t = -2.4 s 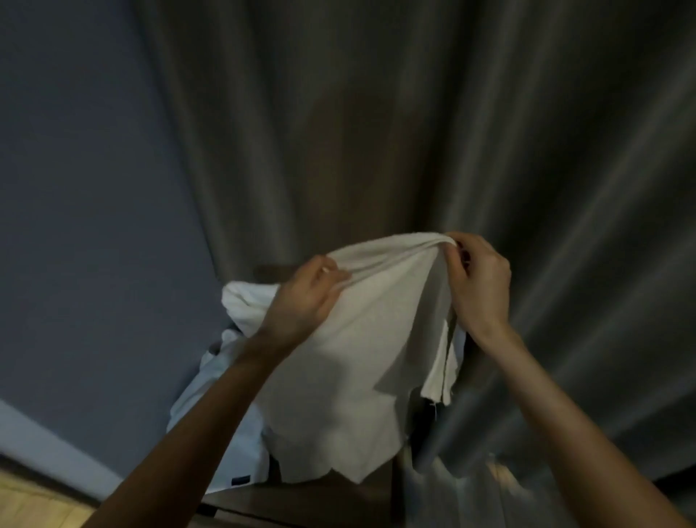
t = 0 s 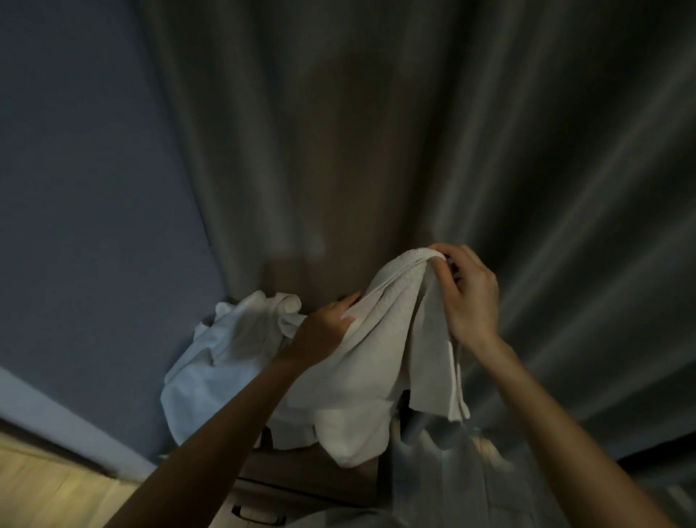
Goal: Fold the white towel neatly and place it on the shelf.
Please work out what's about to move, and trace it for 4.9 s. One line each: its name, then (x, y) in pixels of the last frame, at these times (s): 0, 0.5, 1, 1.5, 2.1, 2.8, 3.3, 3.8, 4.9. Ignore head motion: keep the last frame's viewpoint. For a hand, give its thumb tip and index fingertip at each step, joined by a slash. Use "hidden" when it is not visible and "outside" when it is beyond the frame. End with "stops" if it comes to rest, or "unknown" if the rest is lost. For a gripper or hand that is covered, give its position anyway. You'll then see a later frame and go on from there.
white towel: (368, 354) (370, 323) (335, 342) (322, 353) (348, 342) (353, 343) (348, 342) (350, 346) (361, 347)
left hand: (354, 316)/(359, 289) (302, 243)/(301, 234) (310, 236)/(316, 233) (334, 243)/(334, 243) (285, 273)/(281, 268) (290, 263)/(290, 261) (254, 229)/(235, 231) (271, 251)/(269, 245) (327, 256)/(323, 215)
right hand: (436, 256)/(427, 246) (491, 229)/(481, 222) (442, 301)/(435, 282) (338, 278)/(351, 261) (408, 240)/(400, 241) (427, 250)/(421, 251) (411, 256)/(403, 259) (420, 263)/(412, 264) (388, 255)/(393, 253)

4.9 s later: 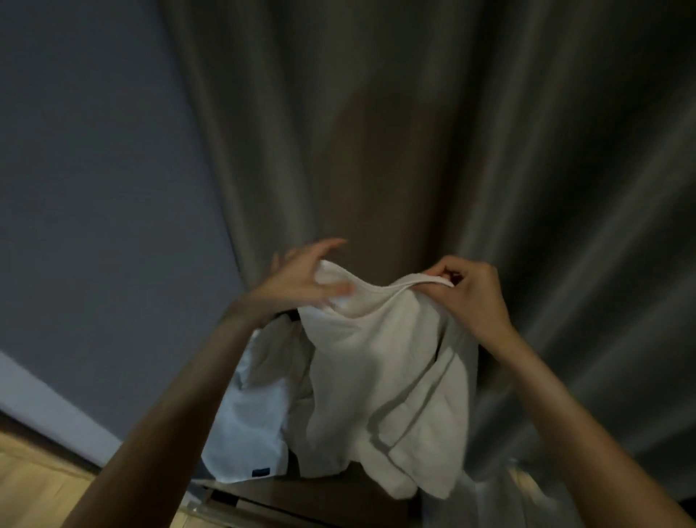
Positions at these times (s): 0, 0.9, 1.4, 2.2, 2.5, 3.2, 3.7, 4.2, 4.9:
white towel: (388, 376) (396, 381) (386, 380) (403, 344) (395, 347) (406, 365) (414, 362) (386, 353) (335, 230)
left hand: (352, 284)/(348, 244) (377, 269)/(389, 271) (378, 277)/(384, 278) (321, 272)/(344, 247) (319, 260)/(325, 250) (432, 337)/(419, 299) (412, 387)/(392, 367) (365, 305)/(355, 303) (279, 93)/(276, 86)
right hand: (413, 283)/(418, 282) (436, 316)/(433, 296) (443, 302)/(448, 309) (484, 223)/(475, 217) (487, 231)/(480, 226) (469, 232)/(458, 223) (479, 246)/(475, 237) (513, 267)/(501, 262) (488, 139)/(462, 98)

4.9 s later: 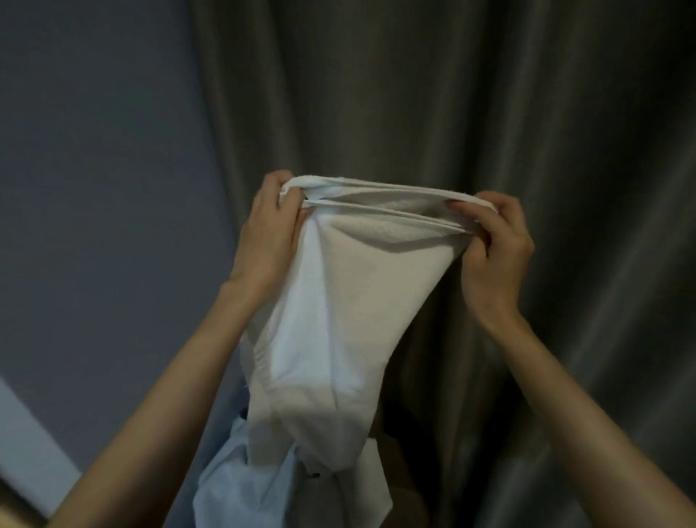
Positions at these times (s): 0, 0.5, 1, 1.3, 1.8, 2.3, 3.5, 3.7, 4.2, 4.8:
white towel: (348, 310) (363, 404) (365, 441) (372, 441) (380, 441) (380, 428) (390, 436) (394, 439) (395, 449) (387, 455)
left hand: (304, 200)/(302, 193) (333, 316)/(329, 320) (335, 378)/(328, 366) (342, 451)/(335, 417) (366, 454)/(348, 423) (370, 440)/(366, 425) (332, 427)/(325, 418) (330, 430)/(316, 409) (368, 454)/(366, 435) (374, 407)/(377, 393)
right hand: (478, 236)/(453, 204) (457, 313)/(436, 301) (430, 348)/(429, 349) (419, 341)/(416, 344) (430, 336)/(427, 339) (417, 325)/(418, 329) (444, 331)/(444, 338) (452, 338)/(450, 345) (434, 355)/(436, 355) (435, 366)/(432, 360)

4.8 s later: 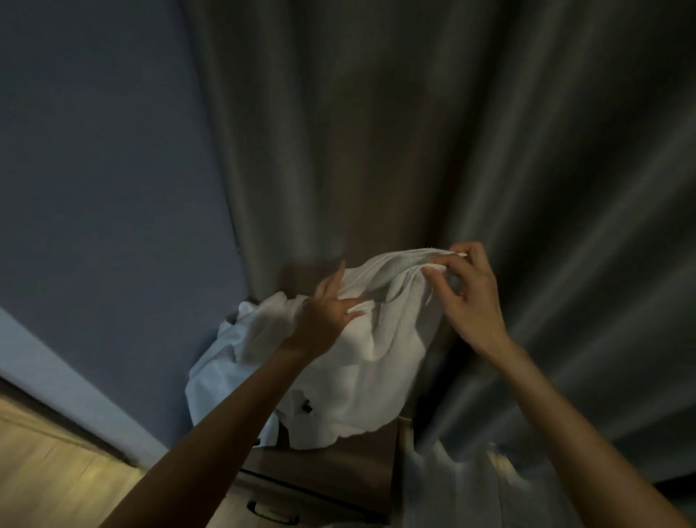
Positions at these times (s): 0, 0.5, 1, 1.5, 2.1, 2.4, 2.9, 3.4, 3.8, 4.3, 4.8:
white towel: (372, 351) (351, 312) (334, 217) (323, 285) (318, 346) (314, 320) (287, 307) (320, 368) (320, 382) (326, 383) (321, 403)
left hand: (361, 310)/(364, 298) (297, 204)/(308, 197) (256, 32)/(268, 17) (192, 65)/(219, 98) (196, 167)/(219, 177) (148, 85)/(183, 114) outside/(57, 61) (186, 162)/(198, 200) (254, 251)/(259, 263) (292, 274)/(292, 264) (266, 384)/(268, 366)
right hand: (429, 270)/(426, 264) (449, 245)/(458, 240) (497, 91)/(507, 109) (436, 169)/(426, 168) (410, 208)/(430, 214) (437, 138)/(458, 155) (470, 32)/(488, 53) (447, 202)/(461, 198) (408, 277)/(417, 281) (393, 288)/(398, 279) (378, 395)/(378, 381)

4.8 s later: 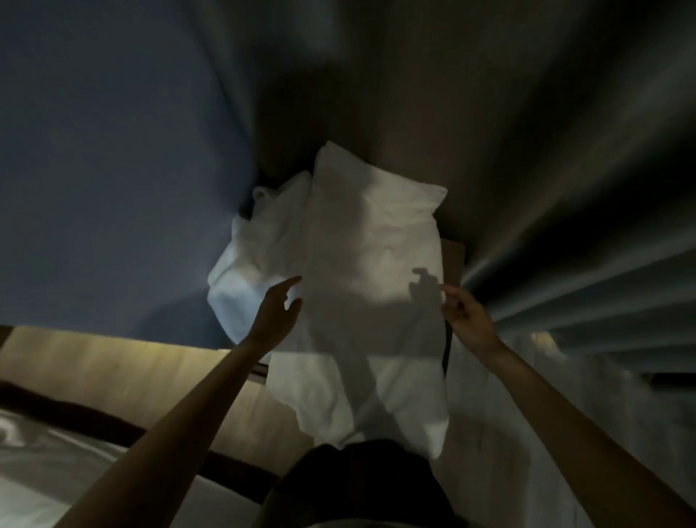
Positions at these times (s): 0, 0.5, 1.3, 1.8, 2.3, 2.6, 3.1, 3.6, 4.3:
white towel: (368, 305) (368, 305) (357, 336) (355, 356) (357, 336) (358, 339) (362, 352) (376, 355) (377, 342)
left hand: (301, 298)/(300, 274) (318, 376)/(297, 349) (316, 398)/(312, 385) (301, 401)/(297, 397) (297, 399)/(286, 392) (292, 396)/(290, 397) (299, 398)/(312, 408) (320, 422)/(319, 425) (319, 396)/(304, 377)
right hand: (443, 309)/(441, 290) (429, 400)/(438, 372) (388, 451)/(425, 406) (445, 452)/(444, 444) (374, 463)/(380, 429) (388, 444)/(392, 414) (376, 438)/(401, 411) (472, 455)/(475, 440) (453, 450)/(452, 436)

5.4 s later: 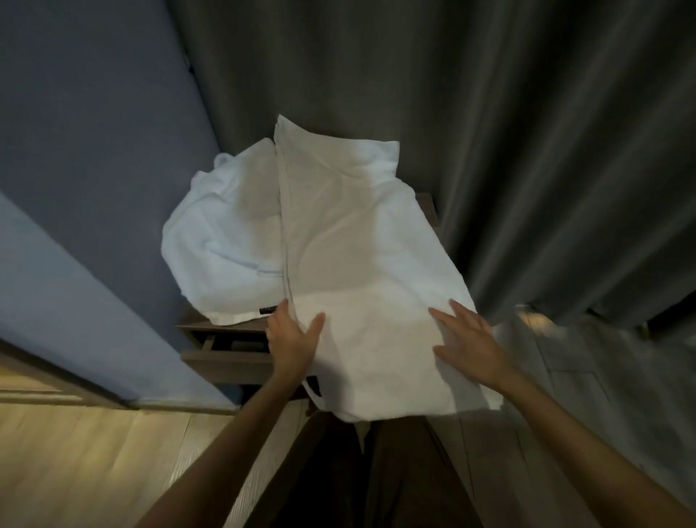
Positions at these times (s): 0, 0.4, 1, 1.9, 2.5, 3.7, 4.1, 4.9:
white towel: (368, 281) (370, 281) (373, 293) (360, 323) (353, 312) (351, 309) (353, 263) (349, 242)
left hand: (323, 315)/(289, 304) (338, 373)/(292, 358) (328, 369)/(326, 361) (289, 427)/(253, 384) (279, 405)/(267, 415) (255, 363)/(241, 348) (266, 279)/(276, 274) (342, 275)/(351, 246)
right hand: (432, 344)/(435, 303) (459, 383)/(485, 335) (487, 362)/(492, 348) (464, 438)/(464, 418) (421, 422)/(413, 395) (482, 387)/(490, 384) (476, 296)/(470, 291) (378, 281)/(369, 254)

